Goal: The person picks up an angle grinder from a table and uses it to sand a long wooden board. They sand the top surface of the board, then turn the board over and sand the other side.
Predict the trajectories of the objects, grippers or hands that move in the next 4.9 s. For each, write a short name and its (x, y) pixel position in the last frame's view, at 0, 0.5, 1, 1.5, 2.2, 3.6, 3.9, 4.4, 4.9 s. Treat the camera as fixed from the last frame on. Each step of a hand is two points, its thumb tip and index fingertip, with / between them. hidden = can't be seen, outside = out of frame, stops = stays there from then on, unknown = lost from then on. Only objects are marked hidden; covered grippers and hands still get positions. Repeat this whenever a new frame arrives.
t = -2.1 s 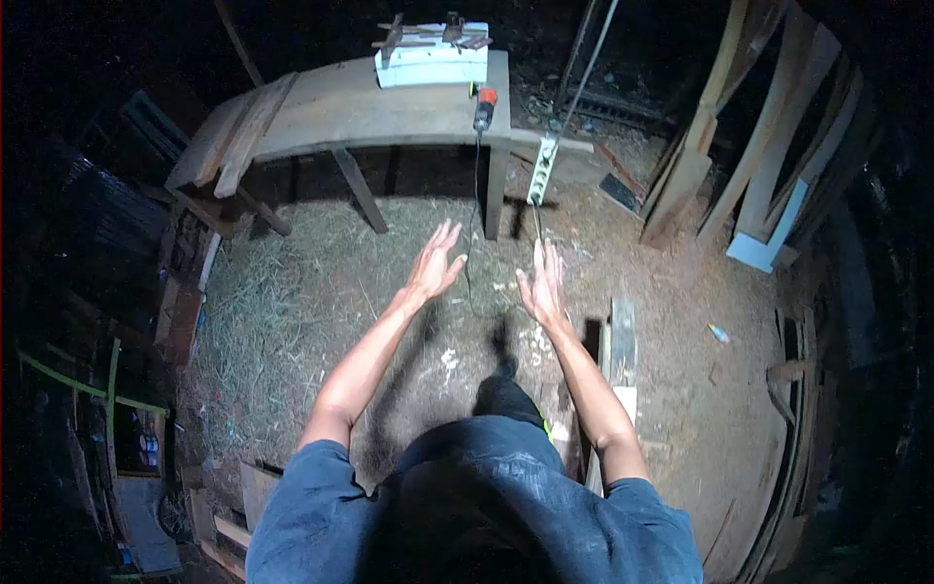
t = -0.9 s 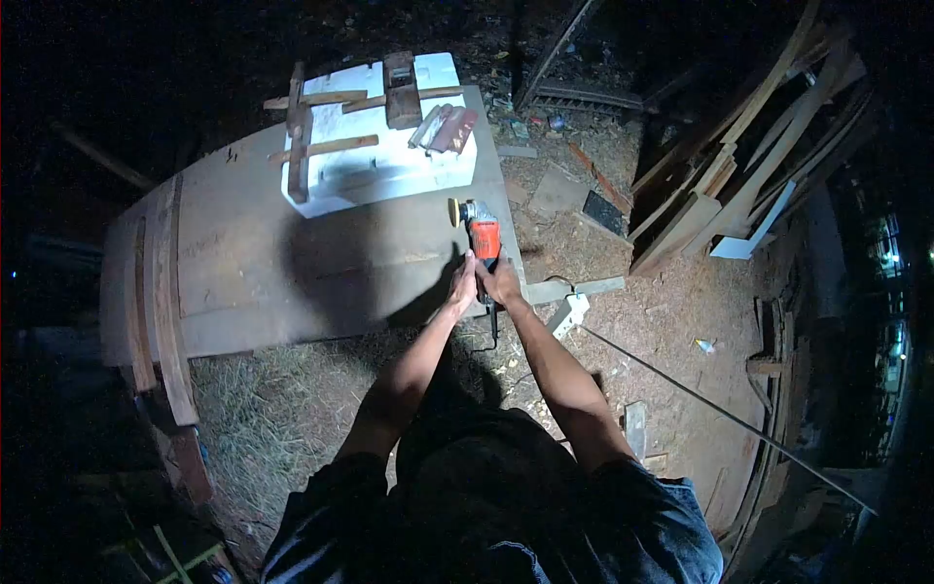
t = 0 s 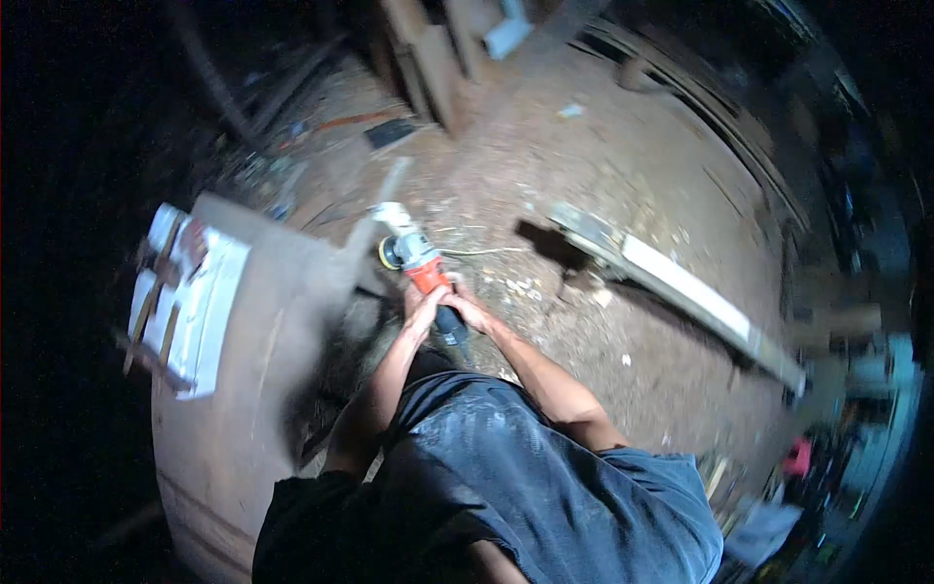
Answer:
orange and black angle grinder: (426, 279) (665, 384) (709, 367) (715, 319) (703, 284) (677, 272) stops
left hand: (444, 288)/(438, 270) (629, 352)/(636, 357) (667, 356)/(668, 374) (665, 325)/(667, 338) (662, 301)/(668, 312) (642, 290)/(651, 294) (632, 284)/(641, 293) stops
right hand: (437, 298)/(440, 278) (624, 371)/(626, 353) (699, 369)/(690, 358) (714, 326)/(700, 321) (687, 290)/(678, 289) (665, 273)/(653, 279) (654, 266)/(646, 273) stops

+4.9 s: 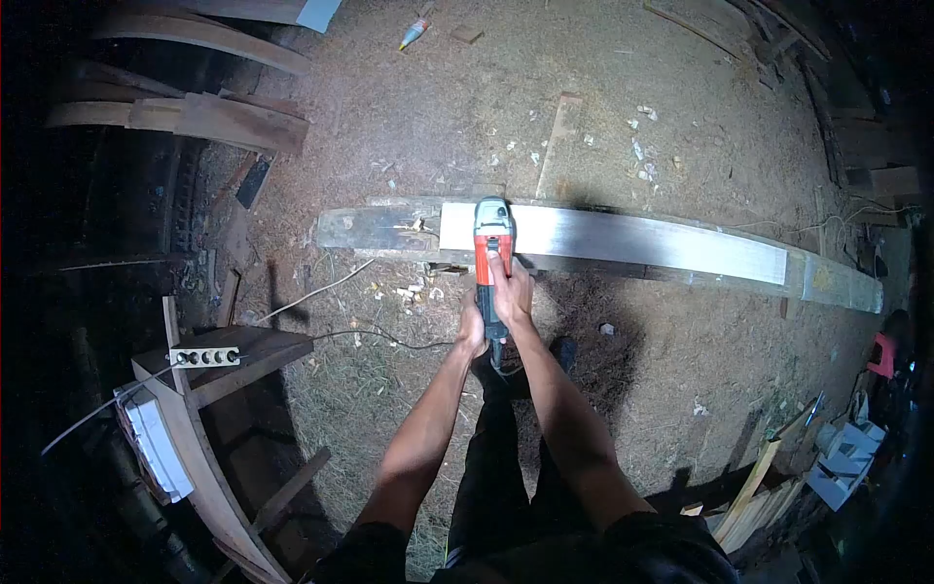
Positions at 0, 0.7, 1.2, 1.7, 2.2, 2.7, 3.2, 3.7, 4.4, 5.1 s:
orange and black angle grinder: (493, 263) (450, 263) (524, 257) (620, 259) (568, 255) (635, 258) (720, 271) (764, 282) (769, 290) (774, 305)
left hand: (469, 288)/(497, 294) (434, 289)/(462, 287) (502, 281)/(527, 290) (589, 272)/(607, 283) (547, 280)/(570, 286) (608, 277)/(628, 283) (696, 293)/(703, 296) (734, 290)/(737, 293) (768, 295)/(766, 299) (751, 311)/(751, 319)
right hand: (494, 255)/(498, 263) (433, 267)/(460, 266) (520, 252)/(533, 260) (626, 250)/(623, 259) (570, 248)/(573, 259) (643, 249)/(636, 259) (737, 266)/(725, 269) (782, 276)/(770, 279) (780, 288)/(764, 290) (792, 305)/(777, 307)

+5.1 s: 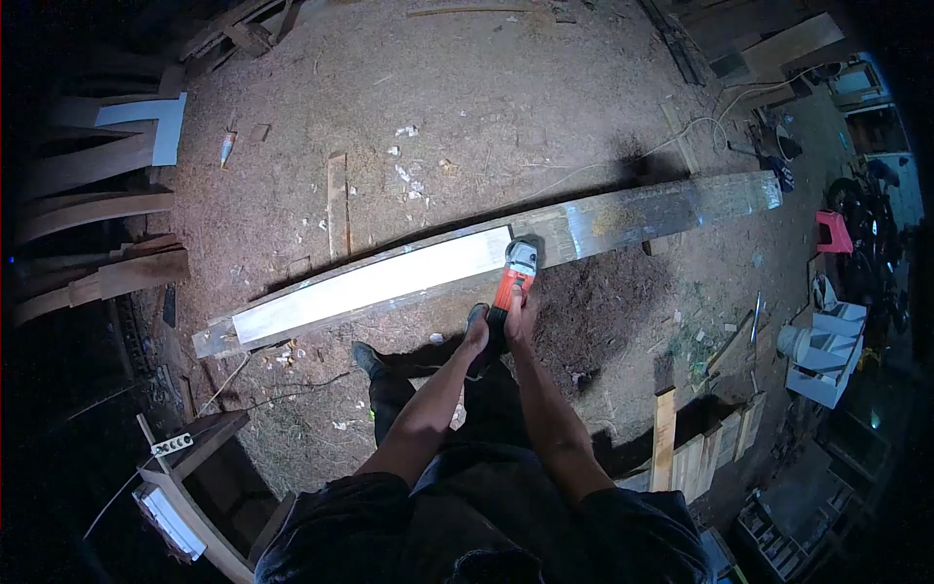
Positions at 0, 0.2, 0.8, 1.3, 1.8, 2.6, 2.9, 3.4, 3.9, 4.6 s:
orange and black angle grinder: (512, 288) (484, 296) (442, 296) (496, 272) (500, 289) (500, 277) (505, 294) (507, 279) (507, 294) (502, 271)
left hand: (484, 304)/(500, 308) (464, 315)/(482, 310) (436, 318)/(455, 317) (475, 303)/(490, 301) (478, 301)/(491, 298) unknown
right hand: (517, 286)/(513, 290) (487, 293)/(487, 297) (438, 295)/(446, 299) (500, 265)/(496, 270) (504, 289)/(500, 290) (509, 274)/(502, 276) (514, 291)/(507, 300) (516, 274)/(508, 280) (518, 288)/(507, 297) (512, 261)/(507, 267)

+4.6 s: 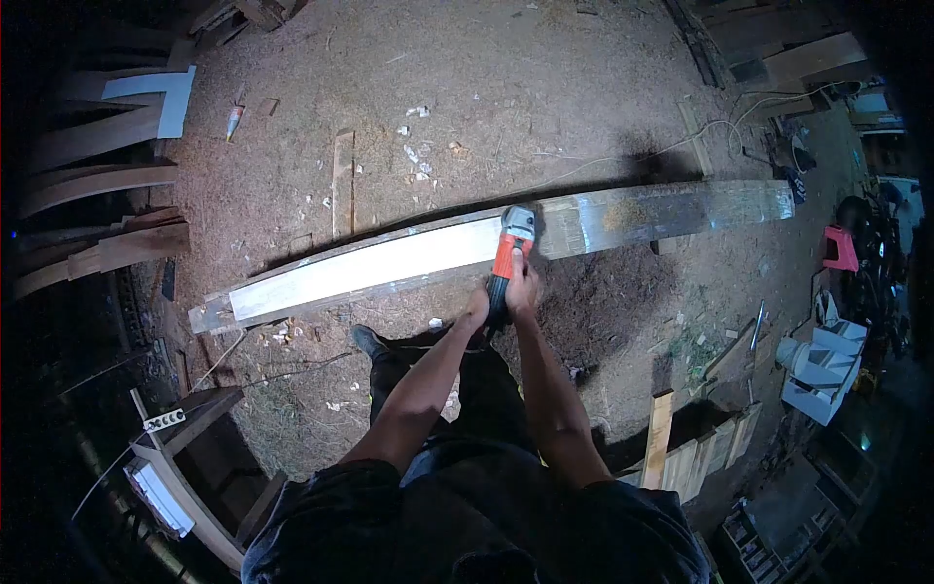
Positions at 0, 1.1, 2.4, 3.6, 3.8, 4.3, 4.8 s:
orange and black angle grinder: (508, 260) (513, 296) (518, 294) (481, 276) (488, 263) (504, 295) (493, 259)
left hand: (482, 287)/(494, 288) (486, 312)/(495, 306) (486, 312)/(493, 304) (459, 312)/(476, 310) (467, 284)/(484, 288) (476, 311)/(484, 307) (471, 282)/(478, 280)
right hand: (520, 250)/(514, 256) (521, 295)/(512, 300) (527, 290)/(518, 291) (483, 271)/(480, 278) (491, 253)/(489, 261) (509, 290)/(505, 291) (498, 251)/(494, 256)

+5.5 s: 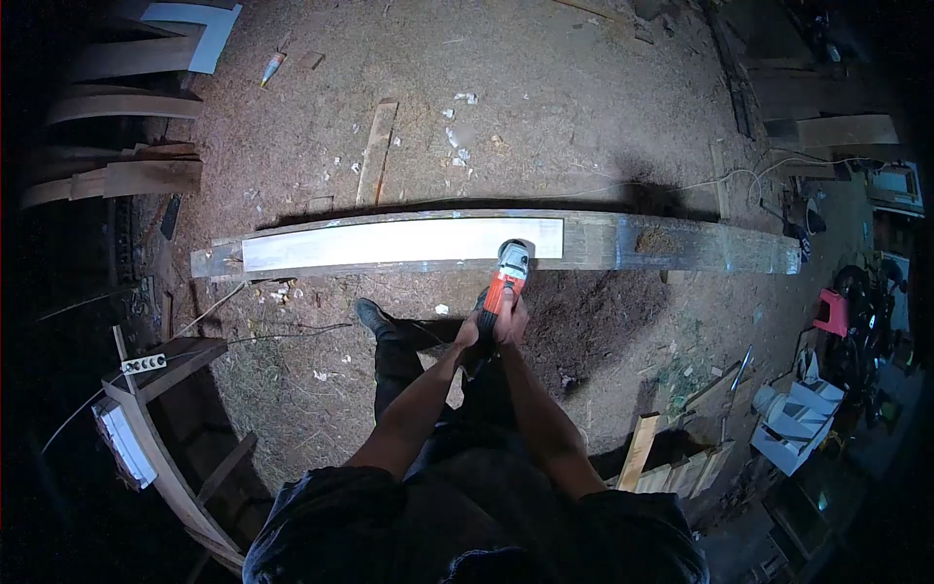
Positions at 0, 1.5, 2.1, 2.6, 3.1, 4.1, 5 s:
orange and black angle grinder: (504, 291) (489, 262) (478, 299) (471, 278) (473, 273) (454, 268) (449, 297)
left hand: (483, 310)/(493, 306) (471, 296)/(490, 301) (460, 320)/(479, 323) (458, 302)/(475, 304) (460, 297)/(481, 298) (441, 290)/(465, 293) (434, 318)/(458, 319)
right hand: (509, 289)/(504, 291) (492, 258)/(495, 261) (479, 298)/(485, 297) (473, 275)/(479, 279) (472, 268)/(479, 268) (452, 262)/(462, 264) (443, 295)/(452, 296)

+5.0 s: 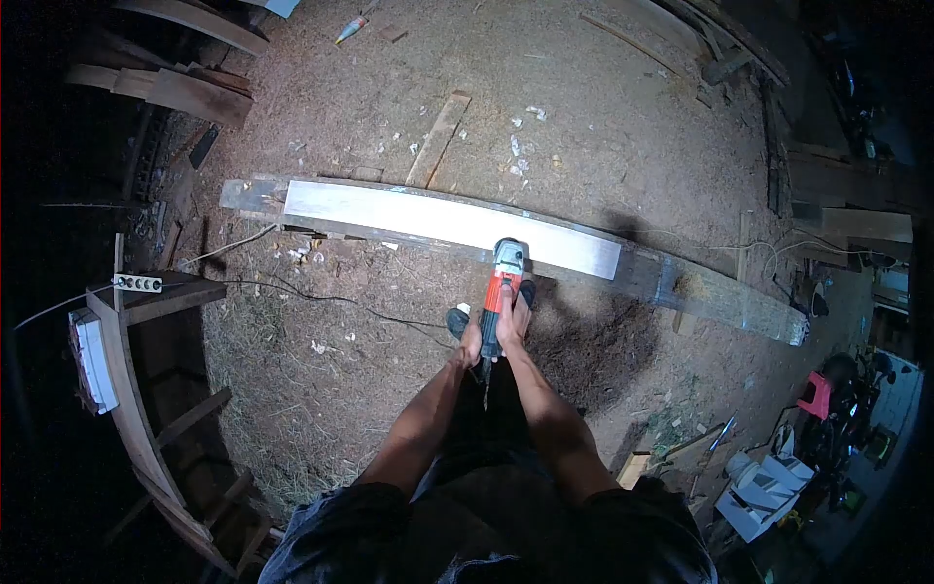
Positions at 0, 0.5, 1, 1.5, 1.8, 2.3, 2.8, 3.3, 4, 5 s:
orange and black angle grinder: (502, 292) (499, 258) (485, 293) (479, 260) (479, 267) (467, 283) (467, 252) (448, 277) (442, 255) (442, 271)
left hand: (477, 310)/(499, 317) (478, 276)/(499, 283) (466, 314)/(485, 312) (461, 285)/(481, 285) (459, 286)/(479, 287) (447, 301)/(466, 301) (443, 269)/(463, 275) (427, 295)/(448, 298) (423, 276)/(444, 283) (422, 291)/(441, 299)
right hand: (505, 285)/(507, 291) (503, 248)/(506, 255) (489, 289)/(493, 291) (485, 248)/(487, 256) (482, 257)/(488, 264) (469, 278)/(472, 283) (467, 244)/(475, 253) (447, 274)/(451, 282) (441, 248)/(448, 257) (442, 265)/(444, 268)

